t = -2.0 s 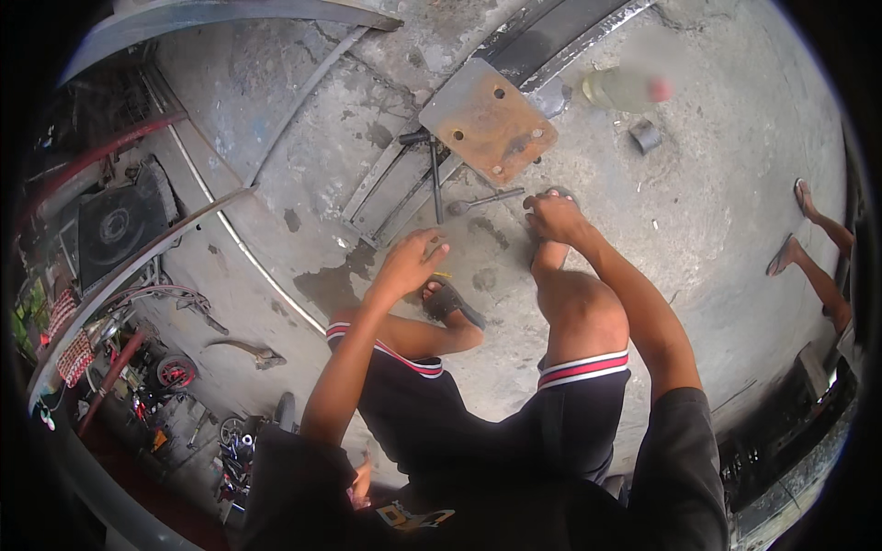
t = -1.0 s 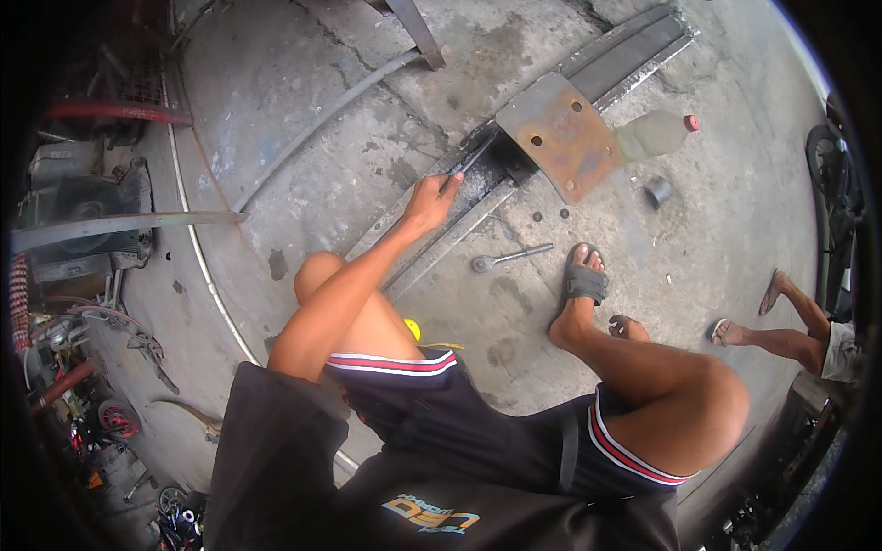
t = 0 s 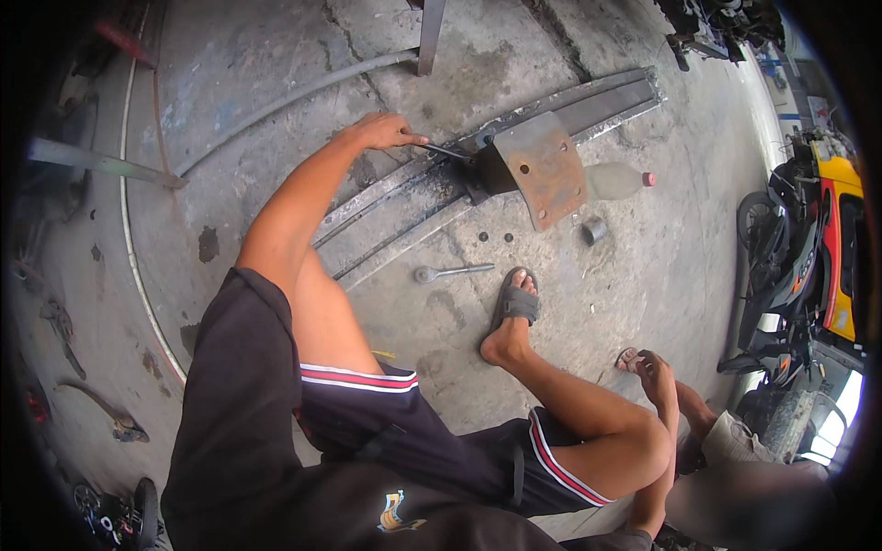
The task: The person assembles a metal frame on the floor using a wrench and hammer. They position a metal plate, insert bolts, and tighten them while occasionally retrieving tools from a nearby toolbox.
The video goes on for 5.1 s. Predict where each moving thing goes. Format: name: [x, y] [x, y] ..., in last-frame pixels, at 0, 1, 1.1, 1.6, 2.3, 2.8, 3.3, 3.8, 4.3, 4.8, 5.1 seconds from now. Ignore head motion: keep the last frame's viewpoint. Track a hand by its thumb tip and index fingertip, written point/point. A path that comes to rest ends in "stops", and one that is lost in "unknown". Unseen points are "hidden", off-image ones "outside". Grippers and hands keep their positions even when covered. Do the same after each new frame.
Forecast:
steel breaker bar wrench: [436, 149] [439, 132] [432, 129] [414, 130] [423, 135] [435, 137] [425, 146] [430, 145] [436, 143] [441, 150] [449, 146]
left hand: [428, 146]/[396, 147] [422, 127]/[407, 123] [410, 123]/[399, 120] [387, 109]/[379, 104] [419, 127]/[434, 128] [410, 121]/[419, 120] [412, 125]/[416, 121] [355, 170]/[359, 165] [316, 245]/[306, 241] [322, 245]/[310, 244] [324, 243]/[311, 242]
right hand: [639, 365]/[641, 354] [589, 339]/[589, 326] [573, 318]/[573, 305] [395, 131]/[396, 120] [331, 111]/[353, 149] [350, 137]/[371, 140] [348, 129]/[362, 126] [389, 77]/[406, 85] [359, 125]/[378, 131] [361, 136]/[378, 140] [367, 124]/[383, 127]

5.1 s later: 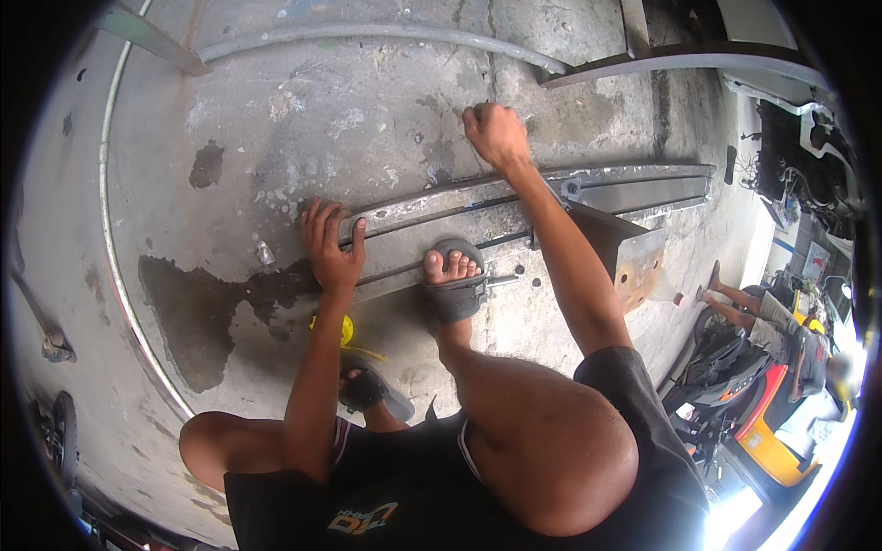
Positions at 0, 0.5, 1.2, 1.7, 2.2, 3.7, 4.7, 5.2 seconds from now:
steel breaker bar wrench: [546, 185] [524, 184] [530, 181] [521, 165] [513, 167] [505, 173] [558, 197] [526, 217]
left hand: [364, 220]/[349, 212] [361, 223]/[346, 213] [503, 147]/[491, 129] [494, 147]/[485, 126] [486, 156]/[474, 136] [477, 165]/[467, 140] [560, 203]/[566, 187] [608, 163]/[587, 153]
right hand: [475, 110]/[485, 120] [451, 139]/[462, 142] [472, 179]/[487, 154] [557, 182]/[529, 162] [553, 200]/[527, 182] [551, 183]/[524, 171] [561, 197]/[548, 191] [562, 196]/[559, 197]

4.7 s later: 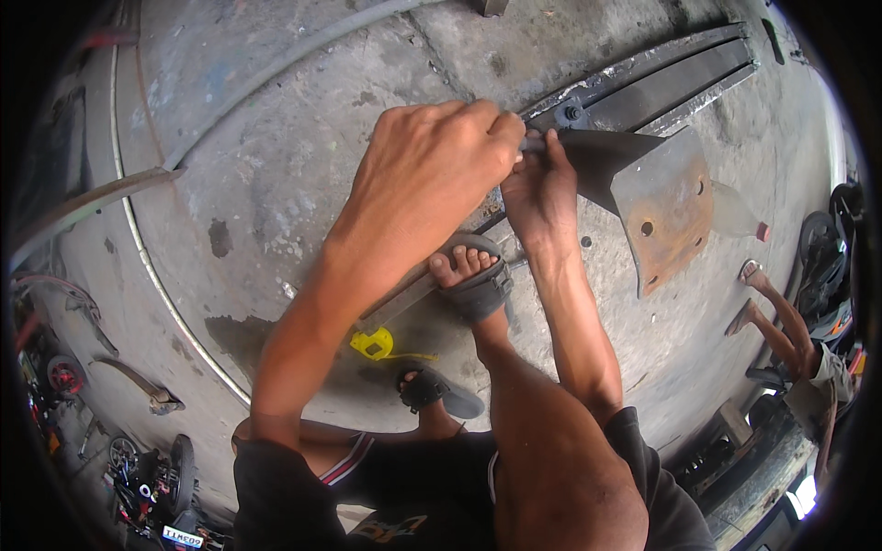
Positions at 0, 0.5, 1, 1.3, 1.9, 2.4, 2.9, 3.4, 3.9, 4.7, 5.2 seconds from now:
steel breaker bar wrench: [526, 143] [507, 182] [426, 114] [495, 229] [543, 238] [562, 237] [541, 231] [541, 210] [536, 214] [540, 215] [544, 217]
left hand: [498, 161]/[495, 136] [483, 81]/[472, 81] [304, 108]/[352, 117] [451, 208]/[466, 219] [541, 290]/[530, 276] [565, 272]/[569, 287] [527, 250]/[534, 280] [527, 247]/[530, 270] [526, 244]/[531, 261] [535, 260]/[527, 239] [533, 229]/[539, 226]
right hand: [555, 137]/[532, 136] [549, 137]/[537, 141] [489, 19]/[464, 47] [522, 167]/[508, 180] [564, 186]/[531, 194] [567, 171]/[548, 192] [557, 155]/[538, 192] [548, 186]/[571, 153] [533, 191]/[563, 147] [534, 228]/[526, 242] [538, 239]/[517, 260]

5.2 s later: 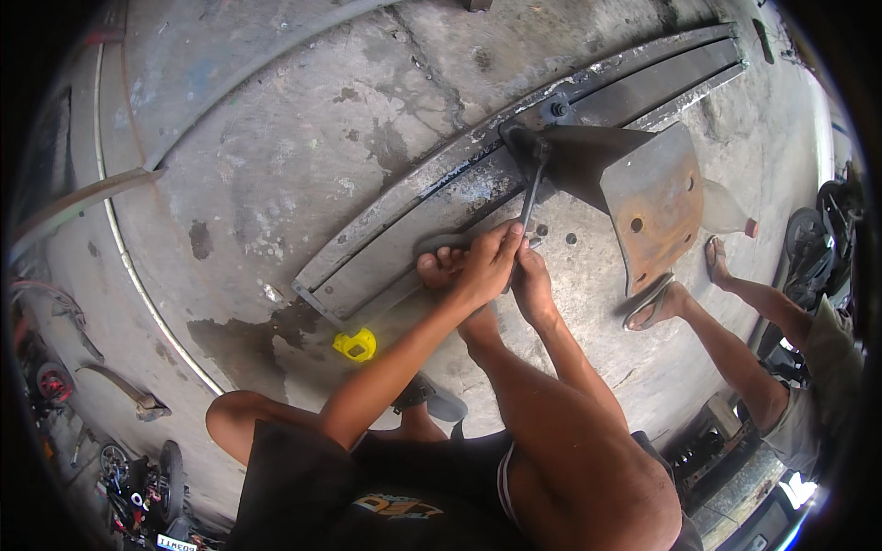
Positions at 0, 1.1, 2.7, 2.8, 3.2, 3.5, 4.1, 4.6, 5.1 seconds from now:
steel breaker bar wrench: [528, 214] [523, 209] [531, 214] [532, 212] [531, 206] [540, 202] [586, 184] [559, 209] [567, 221]
black deep socket: [524, 141] [518, 144] [522, 148] [522, 147] [521, 141] [522, 133] [572, 85] [525, 135] [524, 135]
left hand: [517, 226]/[523, 222] [518, 221]/[519, 244] [527, 223]/[531, 244] [528, 224]/[532, 244] [527, 219]/[532, 241] [538, 215]/[541, 241] [567, 216]/[577, 247] [560, 230]/[565, 251] [557, 147]/[572, 177]
right hand: [522, 236]/[501, 257] [522, 231]/[495, 248] [523, 237]/[507, 250] [523, 240]/[509, 251] [527, 233]/[509, 248] [546, 227]/[516, 254] [593, 218]/[577, 253] [574, 231]/[563, 261] [581, 211]/[573, 229]

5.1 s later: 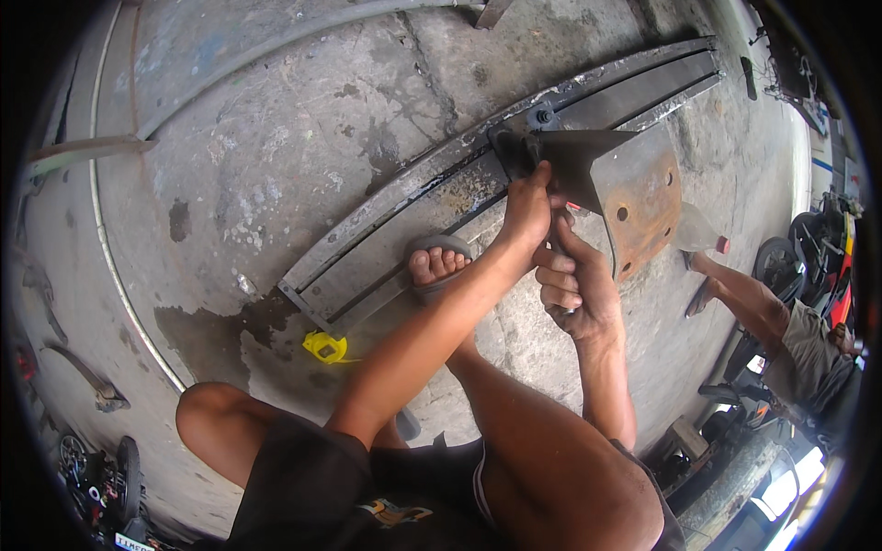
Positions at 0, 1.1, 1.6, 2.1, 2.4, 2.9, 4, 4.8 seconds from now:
steel breaker bar wrench: [551, 227] [522, 215] [519, 212] [533, 216] [534, 217] [482, 205] [516, 260] [494, 197]
left hand: [546, 159]/[558, 188] [530, 178]/[532, 206] [529, 174]/[530, 206] [540, 183]/[537, 213] [541, 186]/[540, 218] [486, 179]/[499, 193] [514, 152]/[521, 134] [435, 104]/[448, 105]
right hand: [566, 218]/[558, 232] [520, 233]/[507, 258] [518, 228]/[503, 255] [536, 240]/[522, 262] [536, 246]/[519, 271] [484, 239]/[471, 261] [513, 292]/[503, 310] [508, 233]/[519, 227]

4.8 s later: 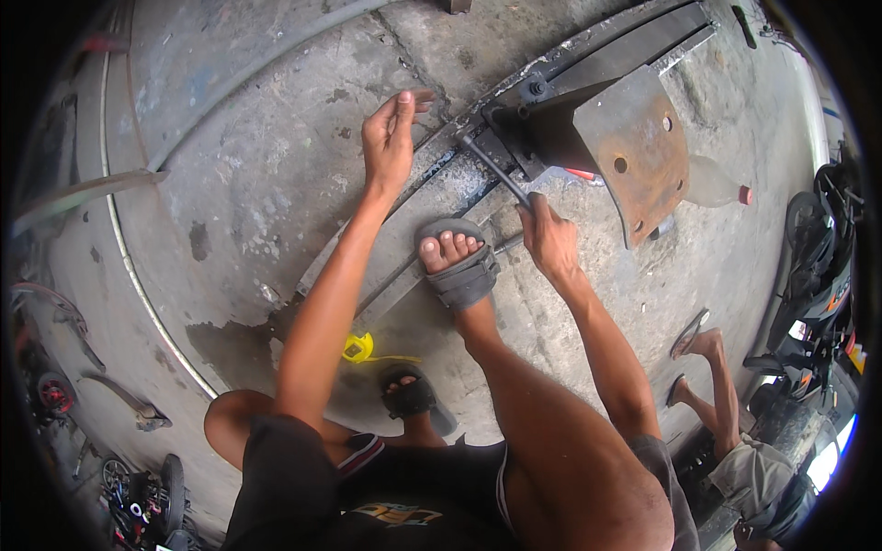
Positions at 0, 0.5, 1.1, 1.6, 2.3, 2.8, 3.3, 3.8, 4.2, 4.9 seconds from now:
steel breaker bar wrench: [502, 176] [506, 222] [497, 220] [496, 228] [536, 278] [539, 294] [532, 309] [541, 275] [527, 297] [544, 311]
black deep socket: [499, 117] [502, 112] [424, 97] [442, 178] [511, 242] [510, 284] [514, 293] [540, 246] [525, 275] [527, 280]
left hand: [416, 91]/[433, 91] [509, 123]/[517, 104] [438, 107]/[434, 86] [457, 194]/[453, 165] [512, 253]/[520, 226] [510, 252]/[511, 238] [513, 255]/[517, 249] [480, 220]/[475, 219] [462, 206]/[457, 199] [312, 346]/[302, 317]
right hand: [521, 212]/[532, 204] [517, 251]/[526, 245] [511, 255]/[517, 260] [519, 261]/[513, 291] [565, 271]/[527, 289] [551, 276]/[538, 313] [538, 292]/[531, 326] [537, 281]/[546, 280] [529, 295]/[534, 290] [532, 267]/[535, 260]

